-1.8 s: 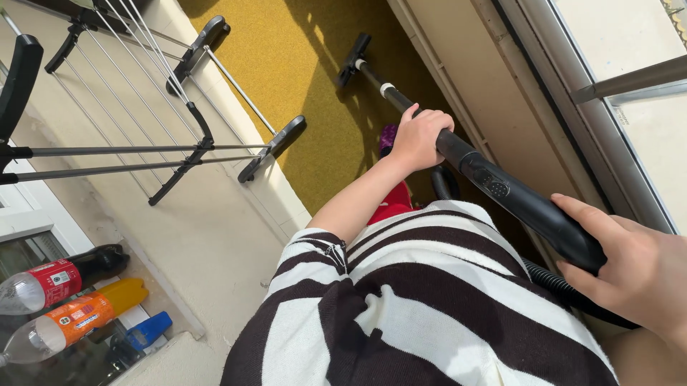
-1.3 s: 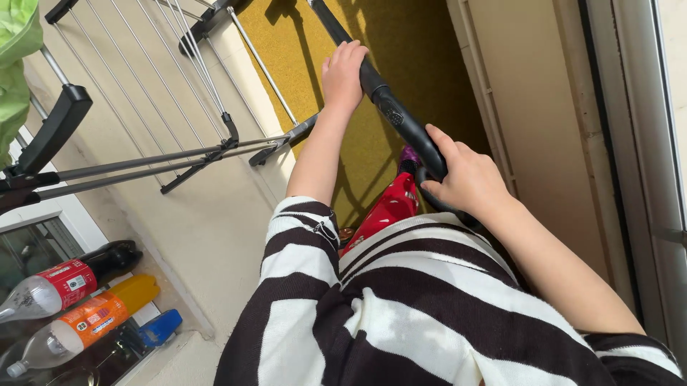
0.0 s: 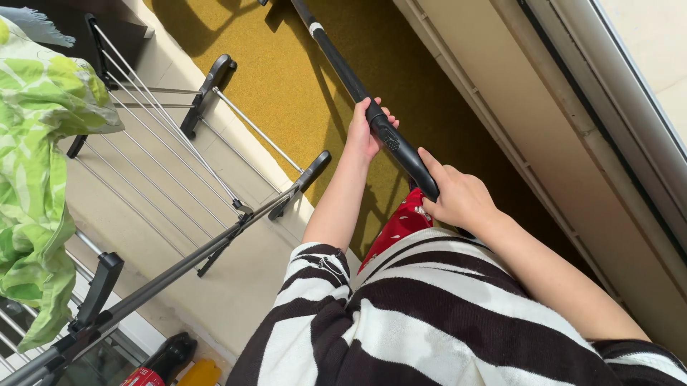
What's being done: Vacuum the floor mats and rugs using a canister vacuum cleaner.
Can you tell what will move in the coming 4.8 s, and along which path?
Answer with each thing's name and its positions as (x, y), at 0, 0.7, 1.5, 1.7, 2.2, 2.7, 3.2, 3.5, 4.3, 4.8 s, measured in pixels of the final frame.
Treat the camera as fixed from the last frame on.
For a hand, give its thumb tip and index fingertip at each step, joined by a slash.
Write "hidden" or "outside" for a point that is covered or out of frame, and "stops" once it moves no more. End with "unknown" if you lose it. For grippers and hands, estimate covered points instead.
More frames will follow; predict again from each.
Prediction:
black vacuum wand with hose: (357, 91) (597, 288) (494, 274) (462, 262) (584, 346) outside outside (446, 372) (446, 229) (279, 66)
black vacuum floor head: hidden (538, 195) (396, 212) (365, 213) (446, 302) outside outside outside (335, 249) (152, 68)
left hand: (365, 96)/(377, 98) (580, 243)/(558, 231) (478, 236)/(438, 219) (450, 229)/(431, 217) (560, 310)/(513, 291) (553, 375)/(516, 347) (448, 355)/(434, 346) (423, 331)/(418, 327) (432, 194)/(438, 196) (277, 37)/(272, 43)
right hand: (425, 202)/(423, 146) outside outside/(608, 348) (571, 369)/(554, 319) outside outside outside outside (675, 297)/(611, 248) (389, 114)/(363, 56)

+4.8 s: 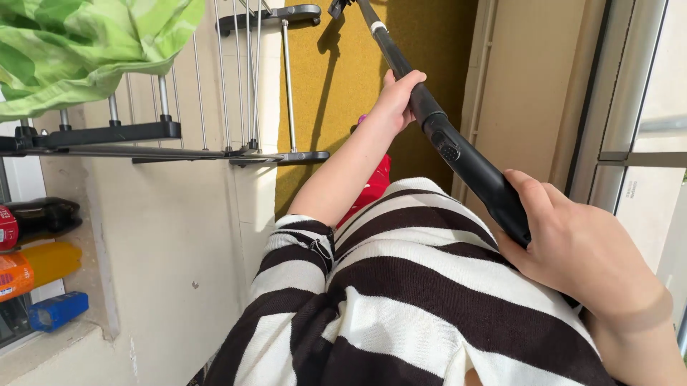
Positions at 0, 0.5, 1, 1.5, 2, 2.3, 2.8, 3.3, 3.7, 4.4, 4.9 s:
black vacuum wand with hose: (423, 103) outside outside outside outside outside outside outside outside outside outside
black vacuum floor head: (338, 6) outside outside outside outside outside outside outside outside outside outside
left hand: (423, 74)/(407, 69) outside outside outside outside outside outside outside outside outside outside
right hand: (499, 223)/(519, 176) outside outside outside outside outside outside outside outside outside outside

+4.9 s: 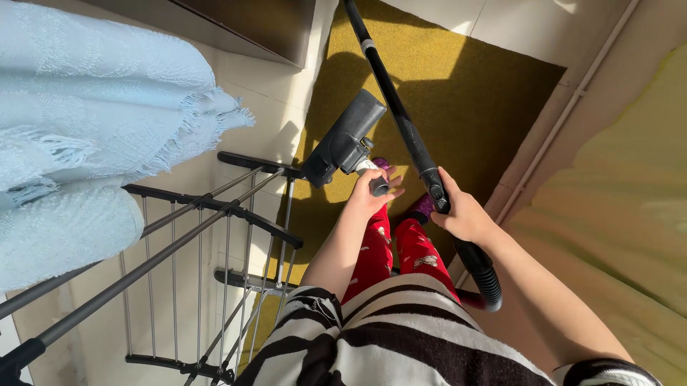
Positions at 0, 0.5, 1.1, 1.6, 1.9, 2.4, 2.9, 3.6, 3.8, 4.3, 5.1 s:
black vacuum wand with hose: (406, 127) (381, 59) (385, 105) (398, 105) (417, 92) (501, 110) (482, 144) (395, 127) (376, 120) (382, 139) (465, 152)
black vacuum floor head: (343, 137) (345, 165) (349, 164) (340, 169) (341, 170) (350, 175) (367, 174) (323, 148) (322, 155) (325, 158) (363, 136)
left hand: (379, 172)/(382, 176) (372, 203)/(378, 200) (374, 201)/(380, 202) (364, 205)/(369, 207) (364, 208)/(368, 208) (370, 213)/(373, 215) (378, 219)/(379, 219) (353, 185)/(356, 183) (351, 191)/(353, 191) (351, 196)/(353, 196) (373, 182)/(370, 181)
right hand: (438, 217)/(444, 166) (405, 133)/(407, 86) (425, 194)/(427, 149) (433, 199)/(437, 154) (441, 174)/(446, 131) (506, 203)/(513, 174) (478, 239)/(489, 210) (422, 212)/(424, 179) (415, 200)/(415, 166) (426, 222)/(427, 195) (473, 271)/(485, 257)

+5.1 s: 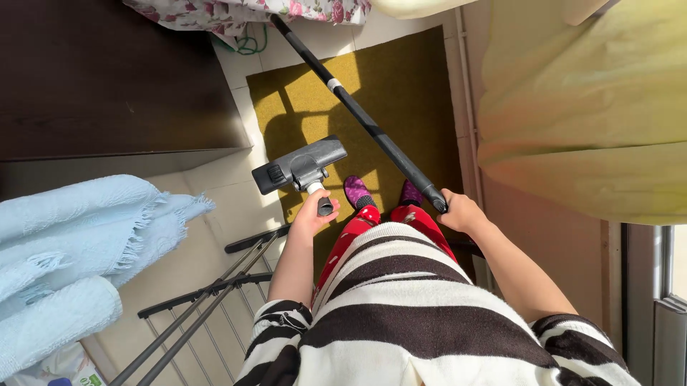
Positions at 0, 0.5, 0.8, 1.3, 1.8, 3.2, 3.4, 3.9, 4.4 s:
black vacuum wand with hose: (376, 131) (372, 147) (371, 153) (360, 147) (370, 129) (466, 85) (476, 77) (452, 54) (476, 105)
black vacuum floor head: (299, 164) (291, 150) (278, 167) (274, 147) (243, 170) (221, 79) (226, 59) (255, 109) (311, 62)
left hand: (326, 192)/(327, 193) (323, 179)/(326, 181) (316, 185)/(319, 187) (309, 167)/(315, 168) (278, 172)/(285, 175) (252, 94)/(267, 108) (256, 85)/(268, 99) (277, 132)/(283, 145) (318, 97)/(315, 112)
right hand: (441, 214)/(445, 198) (453, 226)/(452, 215) (464, 236)/(467, 225) (424, 204)/(423, 175) (456, 177)/(454, 156) (531, 141)/(537, 133) (518, 142)/(531, 138) (439, 92)/(467, 73) (451, 181)/(479, 164)

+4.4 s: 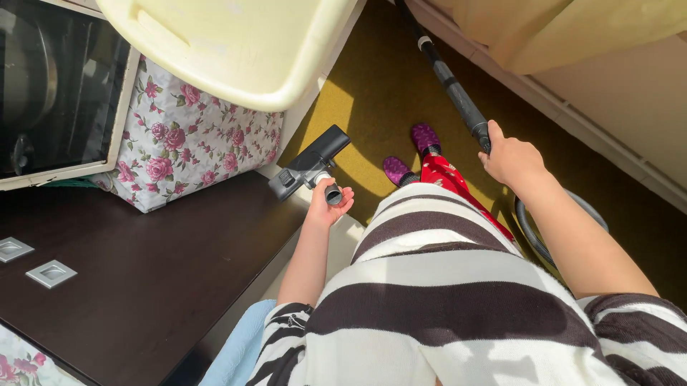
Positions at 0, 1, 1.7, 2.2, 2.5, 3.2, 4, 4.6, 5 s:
black vacuum wand with hose: (449, 83) (568, 120) (414, 12) (392, 17) (398, 11) (422, 41) (382, 42) (423, 128) (433, 140)
black vacuum floor head: (309, 162) (402, 160) (372, 133) (349, 122) (356, 122) (383, 140) (349, 190) (379, 175) (391, 223)
left hand: (332, 179)/(338, 188) (432, 178)/(432, 182) (395, 148)/(405, 157) (372, 137)/(380, 146) (380, 144)/(387, 152) (410, 160)/(414, 165) (378, 201)/(384, 206) (412, 194)/(414, 195) (425, 233)/(428, 233)
right hand: (481, 157)/(496, 121) (632, 201)/(636, 163) (448, 73)/(456, 40) (411, 58)/(414, 20) (414, 42)/(412, 5) (474, 96)/(468, 59) (432, 91)/(425, 57) (492, 158)/(473, 125) (503, 177)/(488, 143)

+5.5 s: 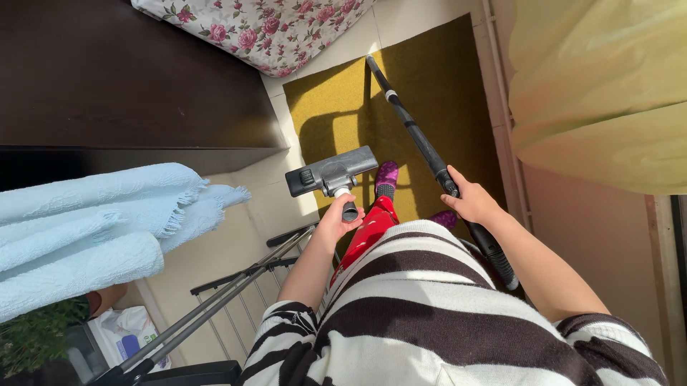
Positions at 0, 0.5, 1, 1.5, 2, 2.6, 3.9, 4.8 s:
black vacuum wand with hose: (412, 129) (376, 90) (405, 124) (546, 207) (603, 368) (586, 365) outside outside
black vacuum floor head: (332, 172) (308, 158) (310, 157) (423, 117) (539, 188) (547, 189) (576, 322) outside
left hand: (352, 196)/(354, 201) (327, 184)/(331, 191) (328, 178)/(330, 187) (425, 153)/(417, 156) (519, 218)/(503, 213) (521, 213)/(503, 205) (549, 330)/(527, 318) outside
right hand: (444, 198)/(452, 165) (394, 146)/(406, 119) (444, 200)/(456, 171) (525, 283)/(552, 263) outside outside outside outside

